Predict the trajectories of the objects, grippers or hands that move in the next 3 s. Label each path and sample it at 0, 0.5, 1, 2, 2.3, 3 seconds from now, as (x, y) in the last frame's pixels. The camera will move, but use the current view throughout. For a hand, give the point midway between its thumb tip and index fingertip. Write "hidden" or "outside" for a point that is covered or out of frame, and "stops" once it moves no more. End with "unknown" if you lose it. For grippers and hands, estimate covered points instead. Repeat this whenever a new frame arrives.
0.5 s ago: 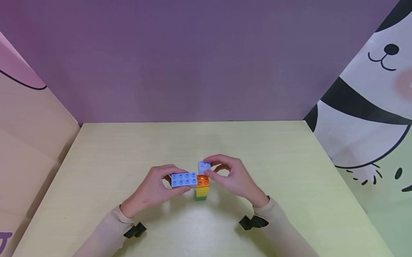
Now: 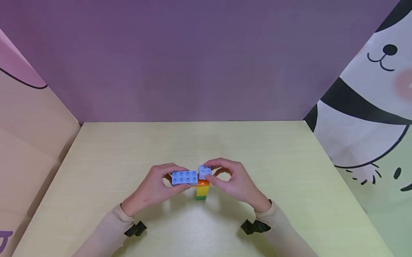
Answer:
long blue brick: (185, 178) (185, 178) (185, 181) (185, 179) (185, 177) (188, 161)
small light blue square brick: (205, 172) (204, 177) (204, 180) (204, 178) (204, 177) (204, 160)
left hand: (198, 180) (199, 179) (199, 182) (189, 180) (189, 178) (190, 162)
right hand: (212, 172) (212, 176) (211, 180) (213, 180) (213, 184) (215, 172)

